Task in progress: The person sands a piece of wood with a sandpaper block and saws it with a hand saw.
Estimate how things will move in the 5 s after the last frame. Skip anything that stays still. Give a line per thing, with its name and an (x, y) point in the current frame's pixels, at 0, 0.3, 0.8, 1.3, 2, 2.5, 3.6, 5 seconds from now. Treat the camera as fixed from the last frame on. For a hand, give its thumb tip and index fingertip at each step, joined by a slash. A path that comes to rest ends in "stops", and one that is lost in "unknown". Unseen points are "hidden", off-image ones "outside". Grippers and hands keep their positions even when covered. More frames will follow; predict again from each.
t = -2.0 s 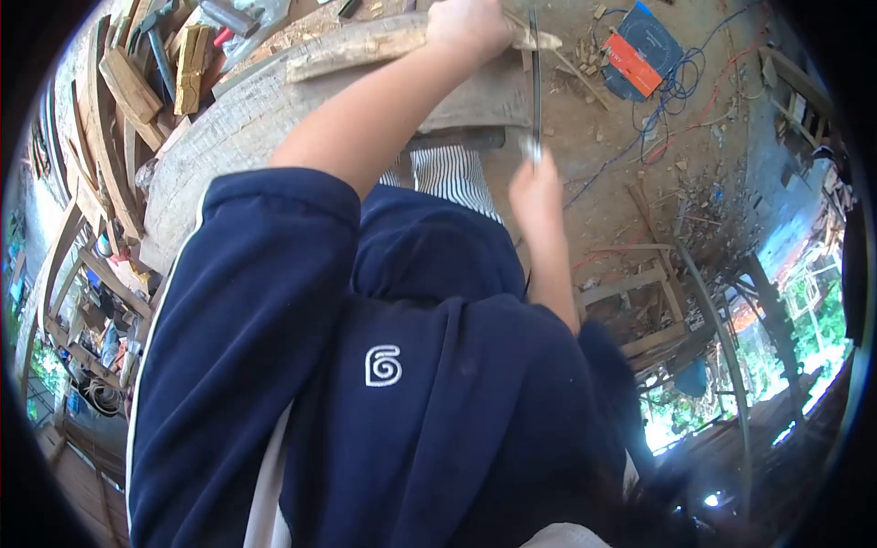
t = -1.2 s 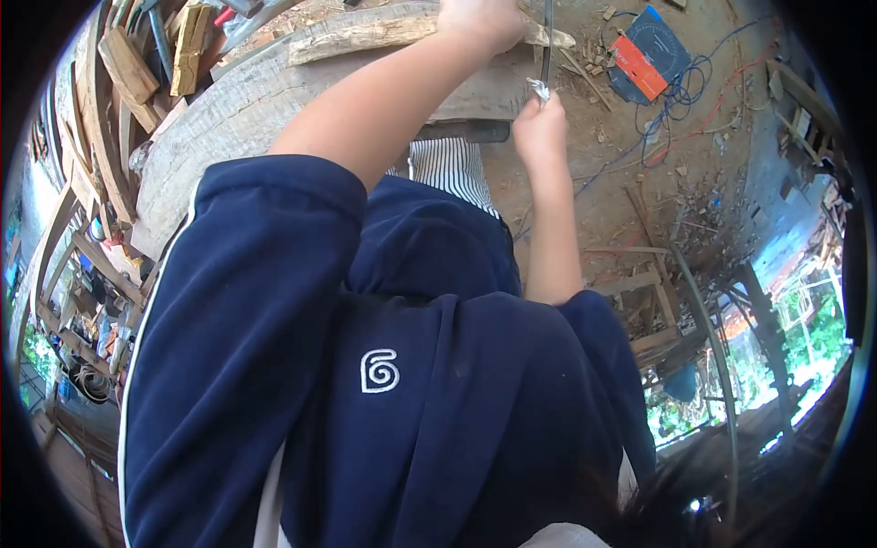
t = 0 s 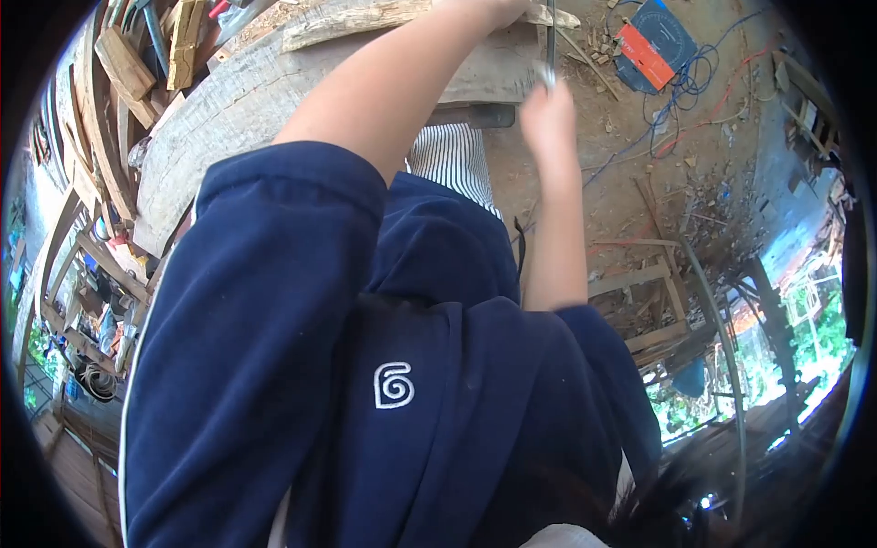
thin hand saw with wrapped handle: (551, 41) (550, 53) (548, 33) (550, 62) (546, 14) (549, 17) (550, 53) (555, 70)
left hand: outside outside outside outside outside (397, 99)/(366, 117) (498, 43)/outside (503, 21)/outside
right hand: (539, 96)/(537, 90) (538, 104)/(534, 103) (536, 110)/(535, 104) (540, 126)/(538, 120) (539, 80)/(543, 78) (538, 78)/(540, 79) (547, 122)/(551, 123) (551, 131)/(552, 128)

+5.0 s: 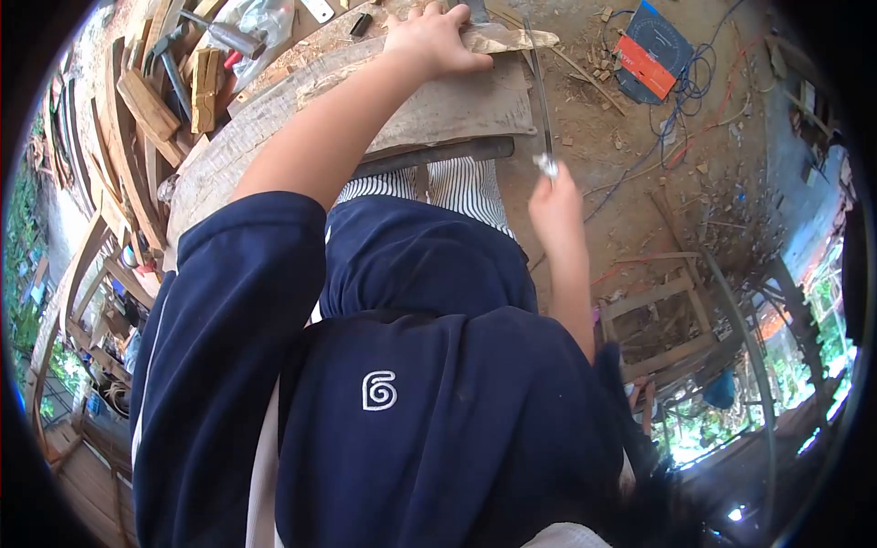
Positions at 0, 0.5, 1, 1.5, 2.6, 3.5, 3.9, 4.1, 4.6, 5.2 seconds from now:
thin hand saw with wrapped handle: (540, 99) (540, 82) (530, 47) (529, 39) (527, 33) (532, 67) (538, 87) (530, 48) (533, 103) (534, 127)
left hand: (484, 60)/(458, 15) (478, 59)/(455, 15) (479, 61)/(457, 15) (479, 59)/(457, 13) (481, 60)/(460, 14) (480, 60)/(460, 13) (479, 59)/(460, 15) (484, 57)/(462, 16) (481, 53)/(459, 27) (485, 58)/(486, 40)
right hand: (541, 158)/(543, 155) (542, 149)/(543, 145) (535, 119)/(536, 116) (532, 115)/(532, 111) (532, 105)/(531, 102) (532, 125)/(531, 119) (541, 147)/(541, 141) (534, 121)/(533, 115) (541, 160)/(544, 149) (530, 199)/(537, 191)

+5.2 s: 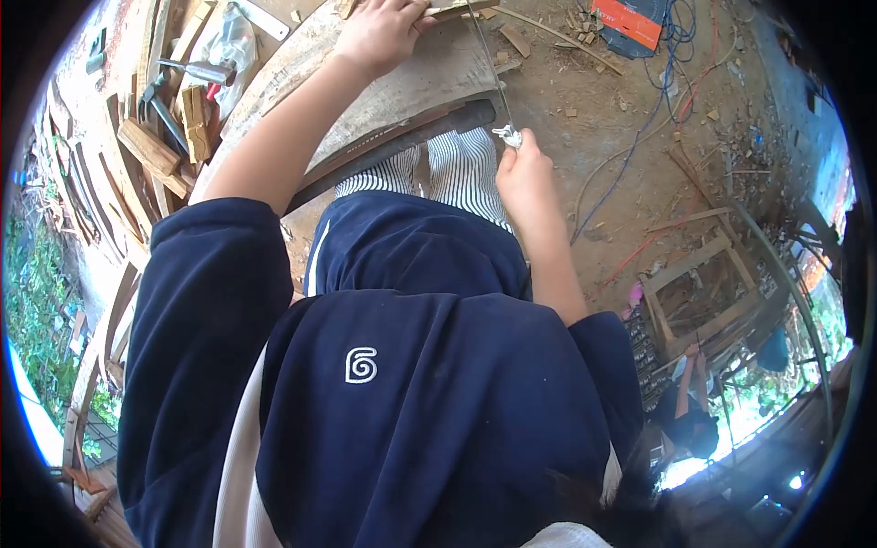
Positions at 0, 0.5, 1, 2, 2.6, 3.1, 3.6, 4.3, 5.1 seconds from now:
thin hand saw with wrapped handle: (493, 75) (500, 63) (499, 55) (483, 29) (485, 34) (492, 48) (497, 51) (498, 53) (485, 33)
left hand: (423, 24)/(421, 8) (427, 8)/outside stops
right hand: (509, 149)/(517, 141) (514, 125)/(518, 123) (510, 111)/(512, 102) (498, 86)/(502, 88) (496, 82)/(496, 79) (500, 97)/(501, 92) (497, 84)/(499, 83) (506, 97)/(504, 88) (487, 72)/(491, 70)

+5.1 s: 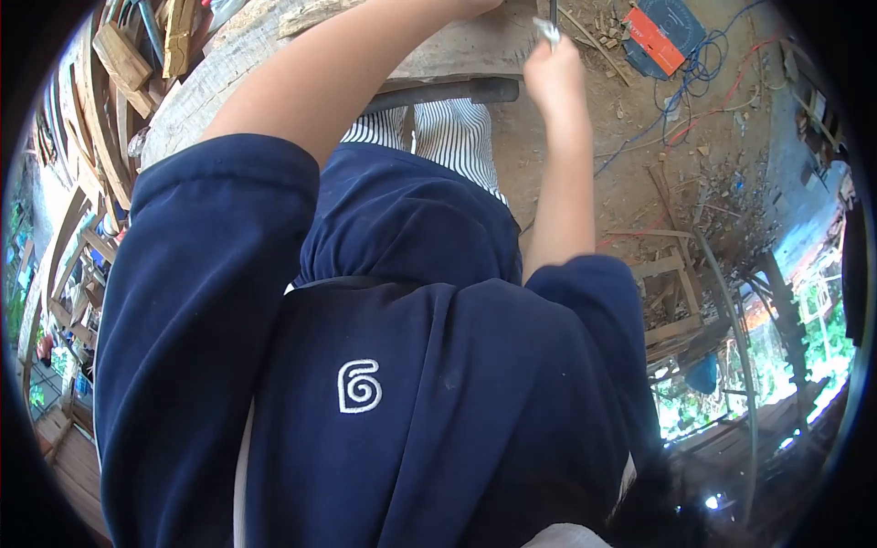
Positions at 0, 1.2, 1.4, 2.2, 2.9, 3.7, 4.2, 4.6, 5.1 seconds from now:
thin hand saw with wrapped handle: (552, 16) (555, 54) (551, 20) (553, 36) (549, 18) (552, 44) (553, 41) (550, 23) outside
right hand: (540, 55)/(541, 54) (544, 111)/(542, 107) (541, 74)/(541, 70) (545, 91)/(545, 85) (541, 68)/(539, 65) (539, 96)/(538, 90) (546, 104)/(544, 98) (552, 88)/(550, 81) (548, 69)/(549, 64)

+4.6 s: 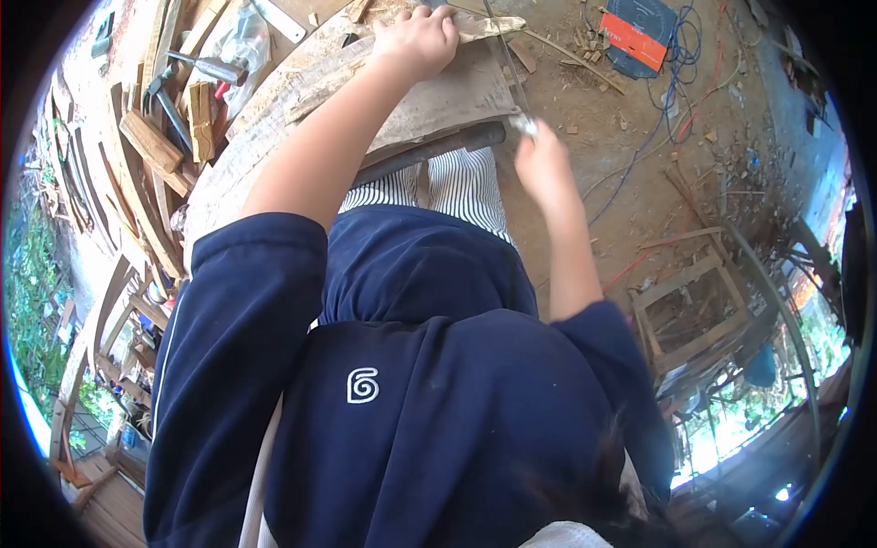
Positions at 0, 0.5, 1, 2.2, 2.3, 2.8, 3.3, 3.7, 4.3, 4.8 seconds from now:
thin hand saw with wrapped handle: (506, 63) (499, 39) (511, 89) (501, 59) (508, 68) (495, 29) (505, 56) (511, 72) (493, 23) (500, 50)
right hand: (523, 122)/(521, 117) (514, 106)/(516, 100) (526, 154)/(528, 141) (517, 127)/(516, 121) (524, 133)/(524, 126) (516, 110)/(515, 105) (519, 119)/(517, 112) (524, 126)/(520, 122) (510, 99)/(510, 96) (512, 112)/(513, 110)

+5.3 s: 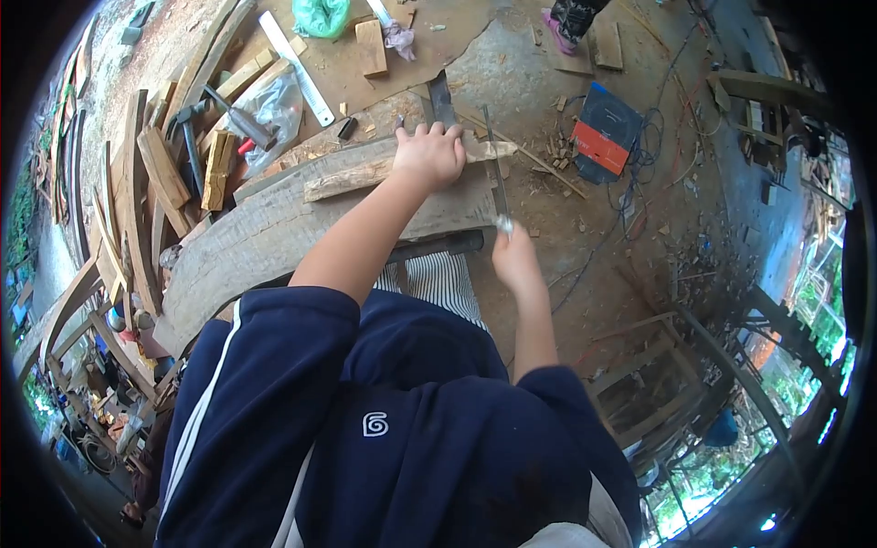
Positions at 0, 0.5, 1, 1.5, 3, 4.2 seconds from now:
thin hand saw with wrapped handle: (495, 167) (491, 144) (496, 163) (498, 186) (497, 184) (500, 194)
right hand: (500, 223)/(498, 218) (497, 213)/(497, 211) (500, 232)/(500, 228) (499, 251)/(499, 247) stops

